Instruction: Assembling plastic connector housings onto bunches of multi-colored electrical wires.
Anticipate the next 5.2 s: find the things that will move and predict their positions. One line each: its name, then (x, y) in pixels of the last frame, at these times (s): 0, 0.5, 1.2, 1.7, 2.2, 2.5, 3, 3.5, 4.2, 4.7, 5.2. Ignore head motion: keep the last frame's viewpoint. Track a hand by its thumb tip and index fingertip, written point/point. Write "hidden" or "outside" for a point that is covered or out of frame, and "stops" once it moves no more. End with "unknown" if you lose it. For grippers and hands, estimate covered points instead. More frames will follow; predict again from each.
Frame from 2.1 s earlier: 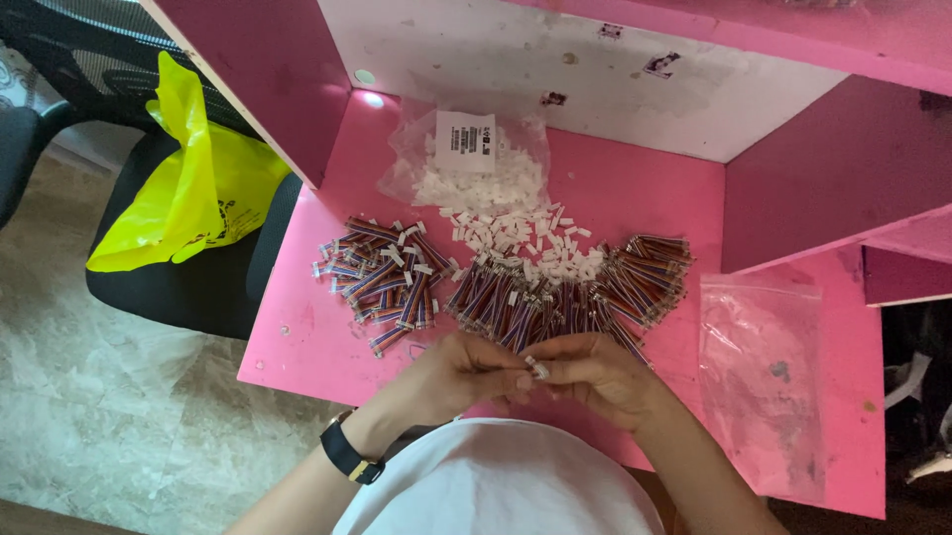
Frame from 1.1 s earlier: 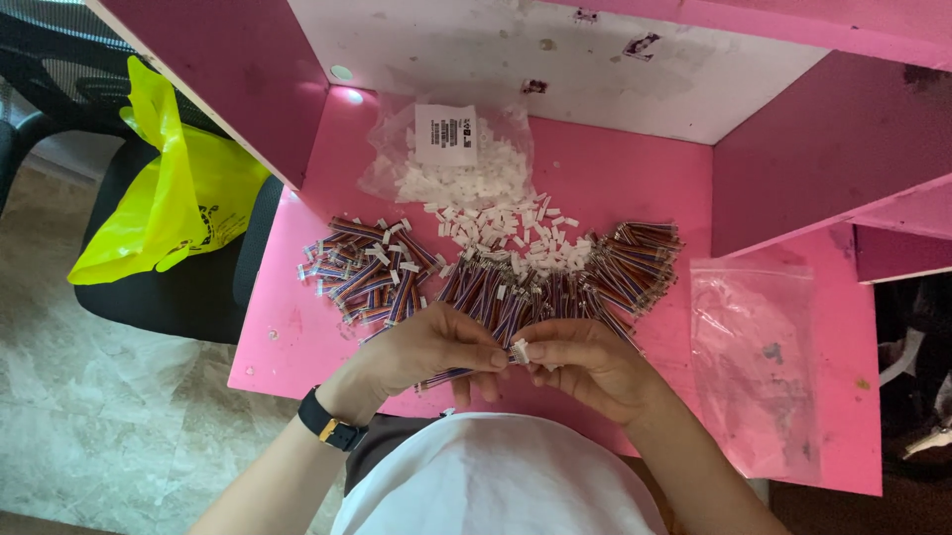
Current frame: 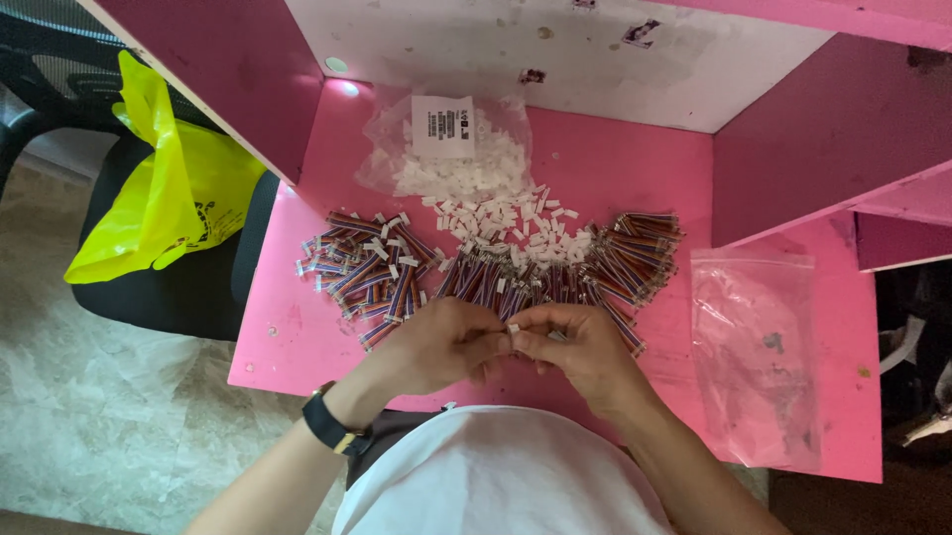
multi-colored wire bunch: (483, 340) (481, 338) (394, 263) hidden hidden hidden hidden hidden hidden hidden hidden
multi-colored wire bunch: (622, 327) (622, 327) (624, 328) (561, 306) (515, 319) (515, 355) (480, 339) (476, 370) (464, 367) stops
white connector housing: hidden hidden hidden hidden hidden hidden (538, 312) (522, 335) (528, 343) (524, 344) (520, 343)
left hand: (501, 342)/(505, 360) (479, 351)/(482, 368) (421, 277)/(408, 237) (563, 336)/(574, 326) (519, 294)/(537, 301) (551, 340)/(543, 366) (502, 310)/(514, 314) (509, 352)/(521, 357) (507, 358)/(514, 368) (502, 362)/(506, 368) (502, 359)/(506, 360)
right hand: (511, 344)/(510, 327) (513, 350)/(509, 336) (631, 352)/(639, 336) (558, 340)/(563, 351) (549, 331)/(537, 345) (529, 306)/(514, 302) (542, 318)/(530, 277) (530, 330)/(519, 319) (545, 346)/(523, 326) (539, 347)/(519, 327) (533, 345)/(518, 326)

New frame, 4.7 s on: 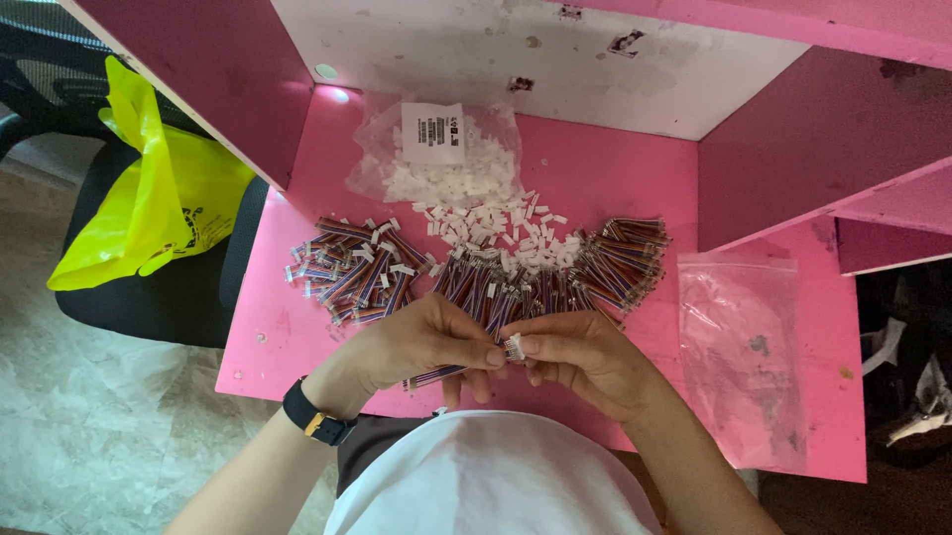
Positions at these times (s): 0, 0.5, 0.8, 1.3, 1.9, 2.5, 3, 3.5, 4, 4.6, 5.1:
multi-colored wire bunch: (452, 370) (453, 367) (454, 370) (480, 346) (475, 343) (476, 324) (370, 272) hidden hidden hidden hidden
white connector housing: (516, 346) (513, 346) (513, 350) (507, 342) (498, 344) (504, 325) hidden hidden hidden hidden hidden
multi-colored wire bunch: hidden hidden hidden hidden hidden hidden (594, 346) (579, 366) (526, 318) (508, 353) (477, 349)
left hand: (495, 364)/(499, 371) (495, 361)/(499, 363) (495, 358)/(501, 362) (480, 345)/(490, 363) (478, 349)/(483, 363) (489, 332)/(479, 337) (390, 282)/(374, 252) (508, 359)/(511, 368) (525, 328)/(523, 336) (527, 332)/(539, 332) (497, 323)/(508, 323)
right hand: (531, 349)/(511, 330) (526, 348)/(511, 329) (523, 355)/(513, 338) (513, 345)/(506, 327) (501, 349)/(499, 332) (508, 332)/(503, 315) (599, 347)/(610, 346) (594, 374)/(592, 376) (543, 347)/(530, 360) (557, 305)/(531, 316) (540, 337)/(523, 286)

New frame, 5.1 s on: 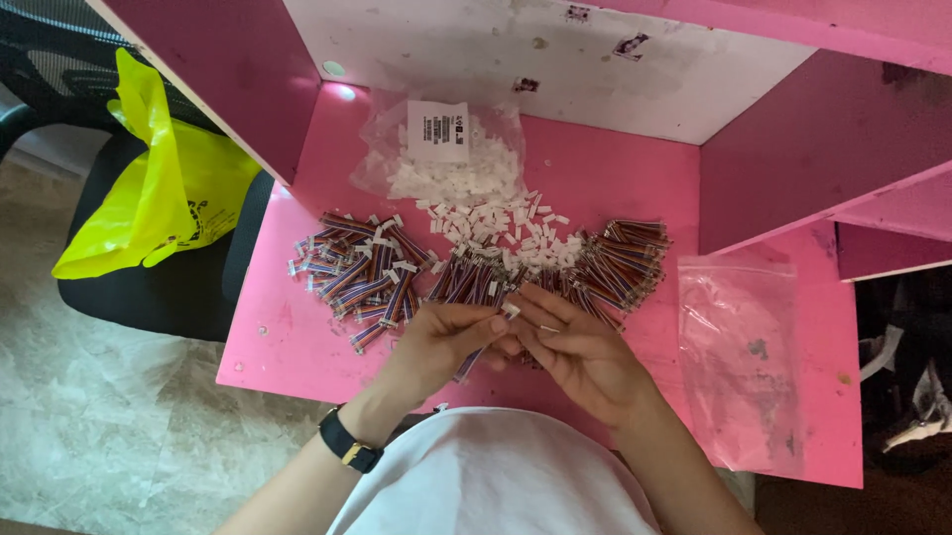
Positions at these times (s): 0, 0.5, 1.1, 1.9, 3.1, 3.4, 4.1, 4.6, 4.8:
multi-colored wire bunch: (480, 348) (474, 374) (464, 377) (457, 372) (460, 371) (460, 369) (469, 365) (485, 341) (483, 338)
white connector housing: hidden (531, 341) (522, 350) (518, 352) (518, 356) (517, 355) (516, 353) (515, 340) (512, 337)
left hand: (501, 322)/(512, 323) (496, 361)/(506, 363) (496, 368)/(507, 372) (497, 365)/(500, 374) (499, 373)/(500, 377) (499, 364)/(500, 371) (500, 366)/(498, 372) (491, 345)/(498, 367) (492, 346)/(501, 363)
right hand: (543, 336)/(527, 287) (542, 317)/(516, 336) (536, 354)/(517, 337) (532, 355)/(516, 334) (527, 361)/(518, 345) (528, 358)/(518, 340) (526, 357)/(518, 343) (516, 347)/(513, 331) (512, 347)/(508, 331)

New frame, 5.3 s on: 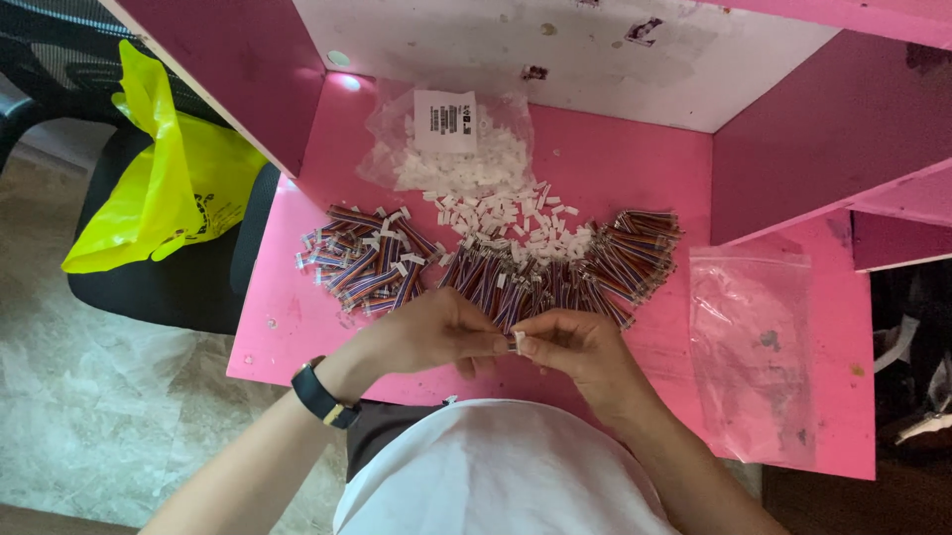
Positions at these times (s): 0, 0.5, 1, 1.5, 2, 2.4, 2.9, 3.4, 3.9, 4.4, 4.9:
clear plastic bag with white label: (448, 140) (448, 140) (448, 140) (448, 140) (448, 140) (437, 110) (460, 137) (495, 117) (553, 101) (544, 102) (551, 104)
multi-colored wire bunch: (483, 342) (482, 334) (480, 326) (473, 323) (361, 303) hidden hidden hidden hidden hidden hidden
white connector housing: (519, 340) (518, 338) (511, 323) (496, 321) hidden hidden hidden hidden hidden hidden hidden
left hand: (496, 345)/(501, 357) (487, 348)/(500, 349) (493, 337)/(497, 357) (483, 328)/(474, 344) (371, 306)/(360, 295) (374, 304)/(368, 297) (380, 261)/(389, 262) (450, 143)/(435, 141) (465, 134)/(483, 113) (444, 142)/(453, 126) (461, 145)/(467, 129)
right hand: (521, 349)/(517, 335) (519, 343)/(515, 324) (515, 334)/(509, 316) (497, 326)/(493, 313) (476, 242)/(461, 229) (457, 173)/(467, 134) (482, 201)/(476, 197) (533, 214)/(521, 199) (597, 144)/(604, 140) (610, 126)/(624, 125) (622, 114)/(640, 122)

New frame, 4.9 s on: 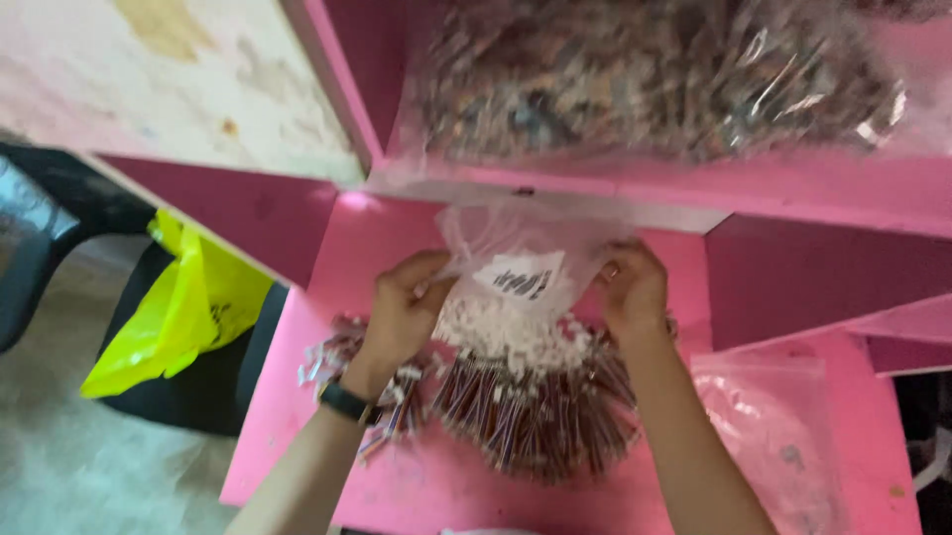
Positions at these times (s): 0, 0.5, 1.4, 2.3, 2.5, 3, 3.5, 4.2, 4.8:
clear plastic bag with white label: (524, 265) (529, 244) (518, 255) (421, 223) (355, 207) (382, 232) stops
multi-colored wire bunch: hidden hidden hidden hidden hidden hidden (448, 363) (501, 401) (491, 421)
handful of white connector housings: hidden hidden hidden hidden hidden (541, 304) (571, 365) (542, 463) (526, 483)
left hand: (451, 278)/(457, 263) (460, 248)/(463, 239) (425, 284)/(430, 282) (368, 244)/(374, 246) (313, 217)/(322, 224) (434, 371)/(432, 366) (440, 378)/(438, 378) (491, 432)/(489, 408) (495, 420)/(512, 421)
right hand: (608, 239)/(626, 247) (607, 232)/(603, 226) (610, 255)/(615, 245) (605, 269)/(601, 248) (530, 296)/(547, 274) (534, 301)/(529, 294) (570, 334)/(559, 328) (526, 427)/(520, 428) (503, 454)/(495, 464)

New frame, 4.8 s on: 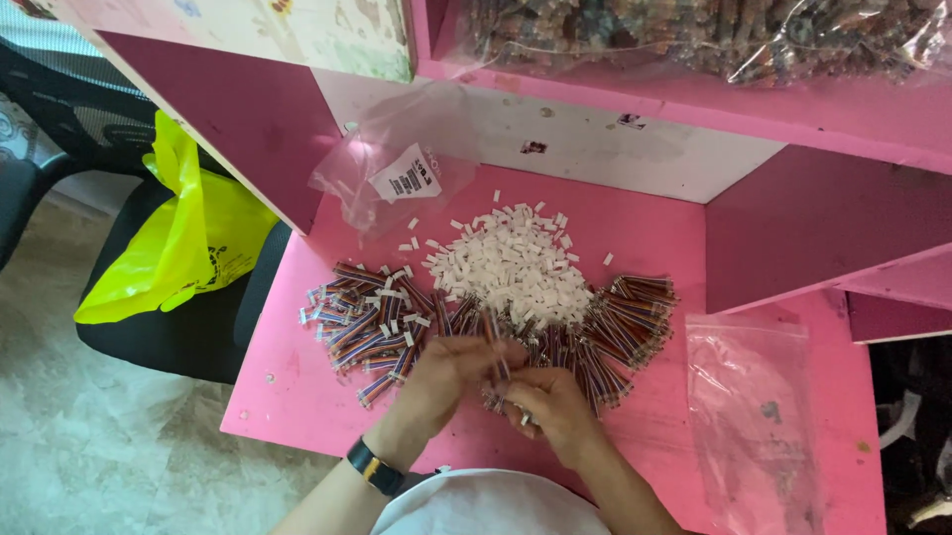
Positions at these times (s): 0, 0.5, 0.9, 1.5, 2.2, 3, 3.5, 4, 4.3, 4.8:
multi-colored wire bunch: (495, 357) (479, 397) (474, 402) (463, 365) (472, 392) (473, 402) (448, 418) (444, 414) (445, 415) (455, 406)
handful of white connector housings: (527, 418) (547, 353) (544, 353) (542, 375) (548, 392) stops
left hand: (502, 351)/(518, 355) (508, 361)/(508, 390) (502, 372)/(507, 395) (474, 361)/(486, 357) (487, 391)/(504, 389) (492, 400)/(504, 396) (482, 405)/(495, 416) (488, 404)/(492, 414) (486, 408)/(490, 414) (484, 398)/(486, 407)
right hand: (505, 390)/(496, 400) (507, 344)/(499, 349) (496, 353)/(493, 350) (537, 328)/(494, 325) (516, 377)/(500, 370) (520, 382)/(500, 376) (523, 380)/(503, 360) (517, 392)/(499, 371) stops

